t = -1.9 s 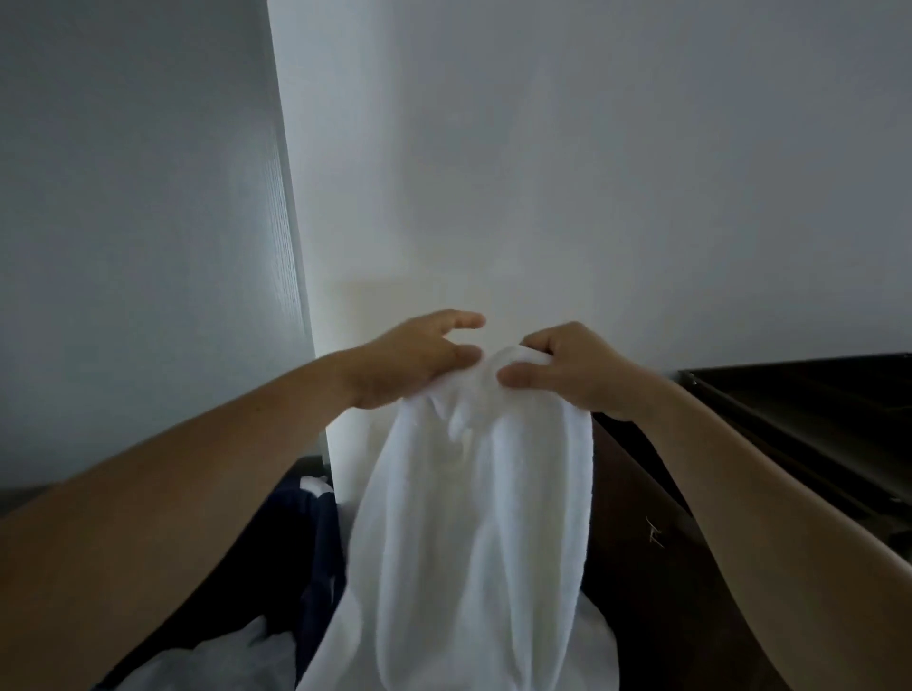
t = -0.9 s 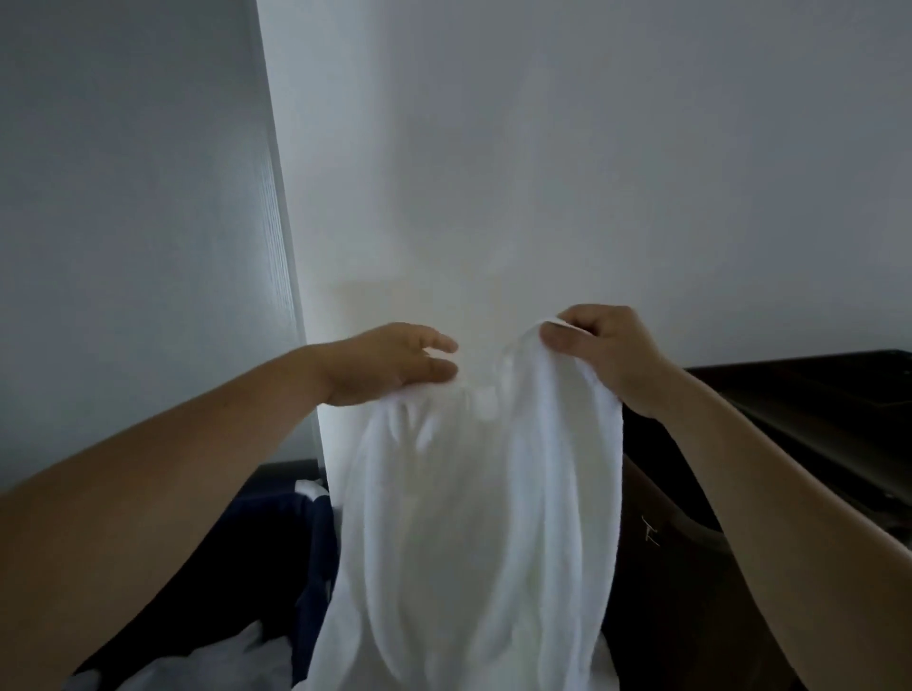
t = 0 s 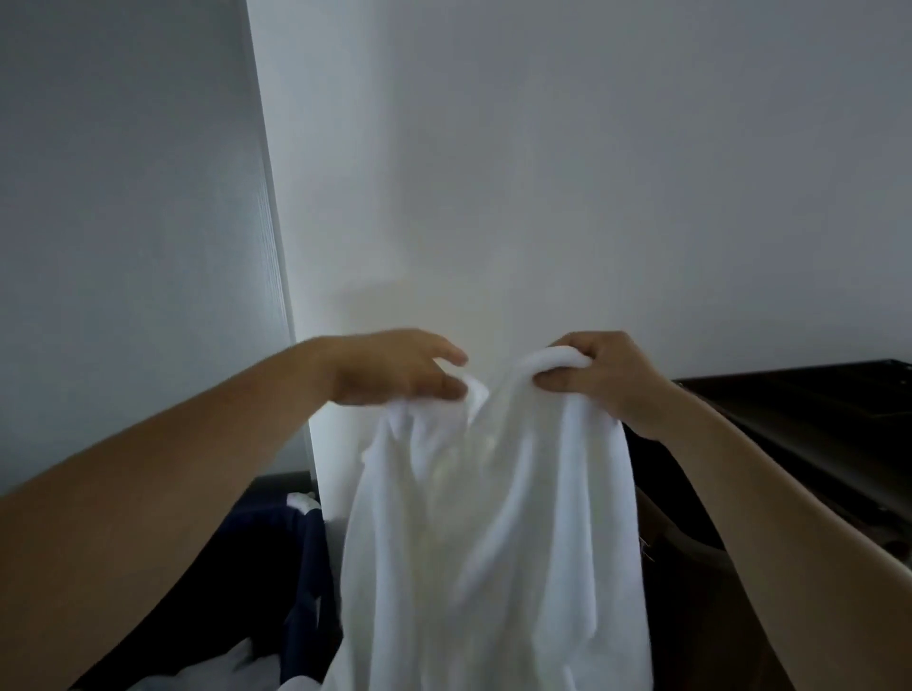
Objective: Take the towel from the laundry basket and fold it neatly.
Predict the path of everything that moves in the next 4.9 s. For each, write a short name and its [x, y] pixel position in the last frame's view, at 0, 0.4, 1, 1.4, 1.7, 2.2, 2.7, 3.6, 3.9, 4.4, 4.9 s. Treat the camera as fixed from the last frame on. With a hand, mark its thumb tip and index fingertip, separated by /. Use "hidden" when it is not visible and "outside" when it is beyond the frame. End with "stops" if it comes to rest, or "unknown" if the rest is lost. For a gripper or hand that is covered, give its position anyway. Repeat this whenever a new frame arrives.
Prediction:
white towel: [492, 534] [491, 552] [507, 561] [492, 529] [495, 540] [495, 560] [482, 590] [455, 558] [449, 558] [451, 585] [452, 582]
left hand: [464, 387]/[470, 367] [489, 390]/[482, 402] [501, 450]/[513, 404] [444, 342]/[449, 350] [410, 400]/[406, 402] [471, 400]/[475, 408] [411, 398]/[391, 420] [475, 447]/[463, 433] [453, 433]/[458, 438] [443, 431]/[457, 437] [438, 418]/[453, 429]
right hand: [533, 378]/[535, 367] [503, 409]/[514, 407] [509, 435]/[517, 426] [544, 421]/[558, 424] [584, 421]/[608, 430] [541, 416]/[555, 421] [550, 425]/[571, 434] [452, 437]/[447, 439] [448, 433]/[457, 433] [438, 421]/[454, 423] [439, 427]/[456, 430]

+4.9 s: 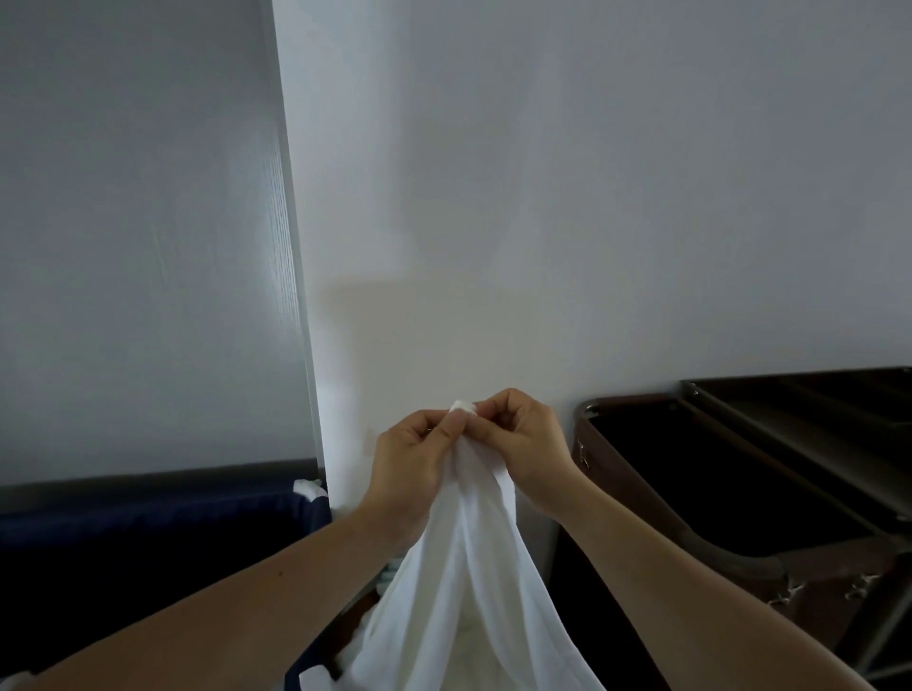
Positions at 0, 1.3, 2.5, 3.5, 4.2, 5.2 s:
white towel: [470, 577] [492, 412] [459, 493] [449, 498] [453, 518] [472, 529]
left hand: [459, 411]/[474, 423] [374, 119]/[379, 124] [427, 223]/[436, 236] [352, 228]/[357, 237] [354, 241]/[356, 249] [331, 285]/[326, 276]
right hand: [459, 420]/[476, 424] [528, 253]/[546, 237] [517, 406]/[500, 394] [546, 488]/[555, 489] [565, 514]/[575, 512] [597, 460]/[598, 473]

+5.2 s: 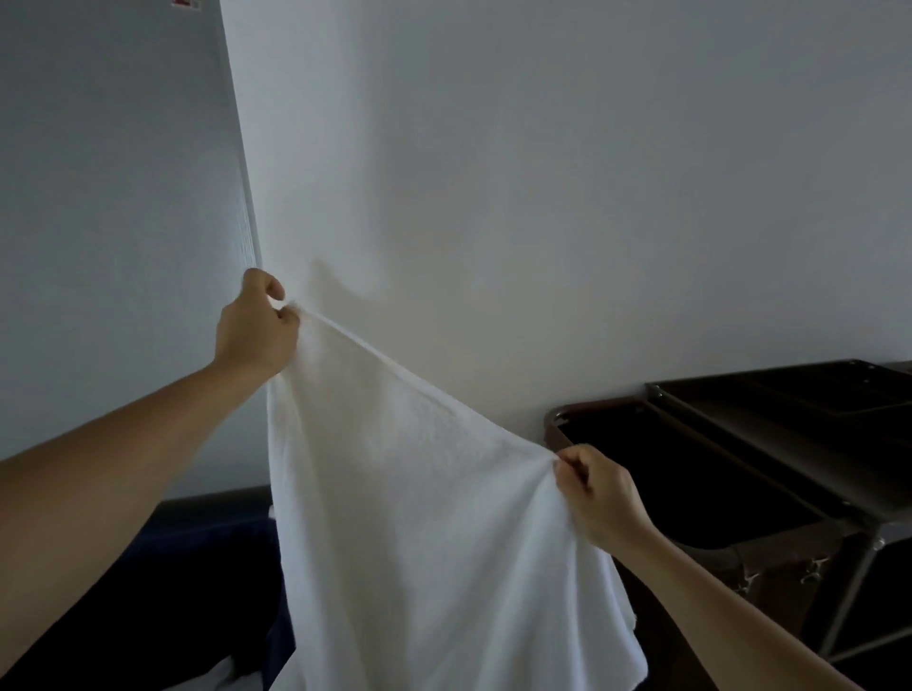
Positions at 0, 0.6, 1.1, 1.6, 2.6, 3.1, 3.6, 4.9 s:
white towel: [435, 541] [452, 583] [429, 558] [410, 553] [430, 547] [434, 570] stops
left hand: [289, 309]/[283, 301] [449, 457]/[468, 446] [412, 368]/[404, 386] [365, 343]/[369, 353] [356, 361]/[358, 375] [400, 379]/[378, 405] [374, 390]/[358, 414] [358, 387]/[347, 409]
right hand: [555, 466]/[555, 478] [457, 443]/[457, 449] [468, 462]/[477, 445] [522, 542]/[531, 538] [593, 468]/[602, 452] [623, 538]/[624, 538] [622, 551]/[613, 542] [600, 538]/[623, 550]

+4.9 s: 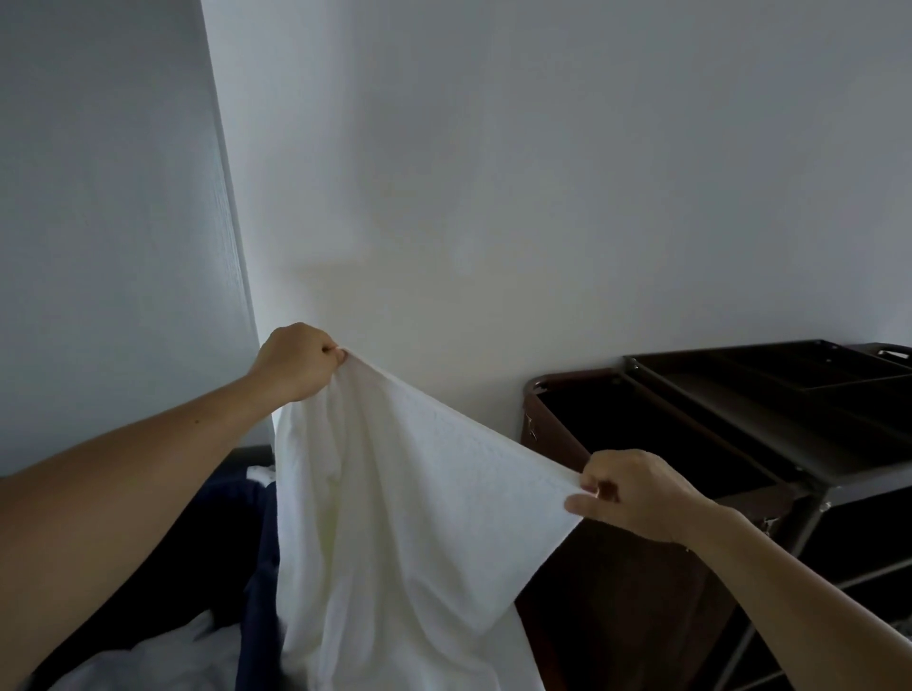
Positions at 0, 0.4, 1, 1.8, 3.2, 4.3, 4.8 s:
white towel: [406, 527] [421, 513] [451, 532] [427, 559] [400, 428] [358, 397] [400, 396]
left hand: [337, 345]/[327, 367] [331, 344]/[323, 366] [321, 337]/[331, 333] [456, 380]/[447, 401] [347, 185]/[351, 183] [143, 166]/[127, 229] [221, 245]/[261, 222]
right hand: [570, 495]/[591, 505] [594, 435]/[598, 416] [618, 443]/[627, 453] [466, 398]/[465, 409] [520, 462]/[519, 440] [528, 150]/[542, 153] [606, 145]/[589, 162]

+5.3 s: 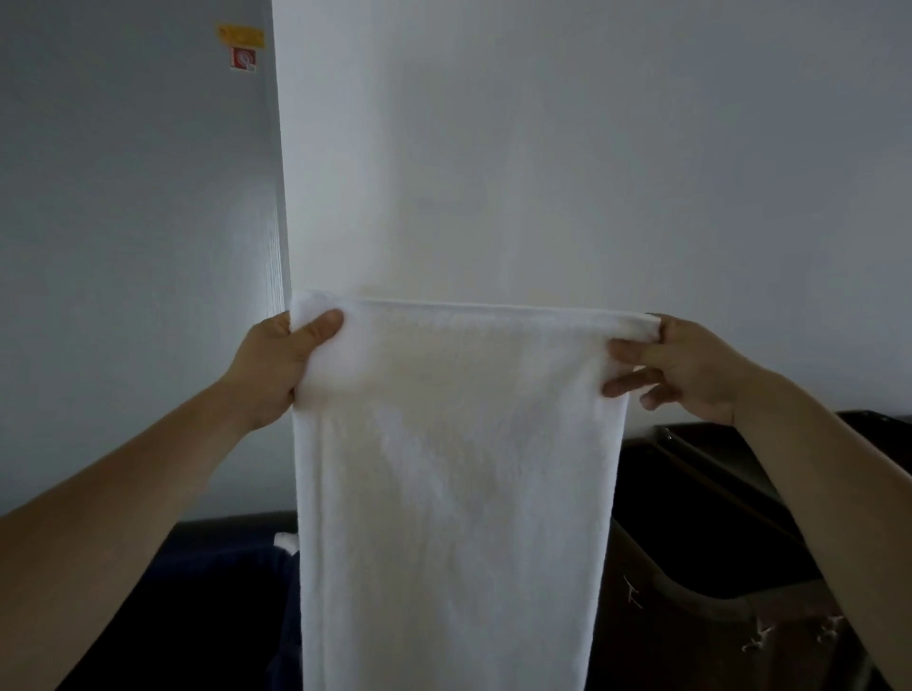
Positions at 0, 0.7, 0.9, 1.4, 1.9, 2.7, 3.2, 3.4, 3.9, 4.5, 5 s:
white towel: [456, 492] [475, 495] [478, 500] [468, 499] [460, 455] outside outside outside outside outside outside
left hand: [341, 316]/[348, 325] [323, 275]/[318, 302] [319, 295]/[315, 318] [346, 288]/[341, 304] [296, 299]/[298, 310] outside outside outside outside outside outside
right hand: [604, 345]/[600, 342] [620, 283]/[632, 292] [607, 288]/[619, 295] [595, 298]/[604, 302] [608, 302]/[616, 302] outside [568, 690]/[566, 688] outside [534, 677]/[538, 683] outside outside

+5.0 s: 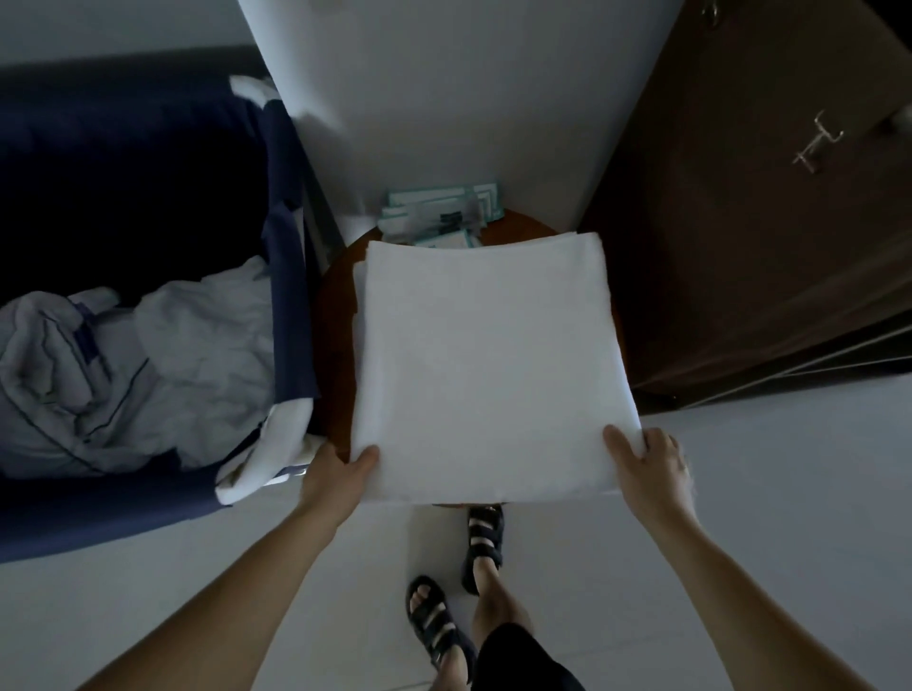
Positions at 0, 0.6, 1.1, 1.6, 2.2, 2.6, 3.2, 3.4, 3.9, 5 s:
white towel: [489, 370] [490, 371] [489, 359] [508, 191] [486, 341] [494, 341] [491, 346] [489, 347] [490, 352] hidden
left hand: [372, 444]/[350, 452] [382, 432]/[371, 447] [402, 400]/[392, 408] [357, 183]/[353, 188] [381, 398]/[372, 408] [380, 397]/[372, 406] [383, 415]/[373, 423] [393, 420]/[359, 387] [438, 426]/[413, 375] [149, 347]/[134, 326]
right hand: [610, 430]/[628, 448] [610, 435]/[616, 456] [588, 413]/[590, 404] [660, 201]/[676, 163] [596, 372]/[608, 354] [603, 394]/[615, 378] [613, 389]/[617, 375] [607, 408]/[629, 364] [535, 387]/[551, 341] [206, 379]/[220, 321]

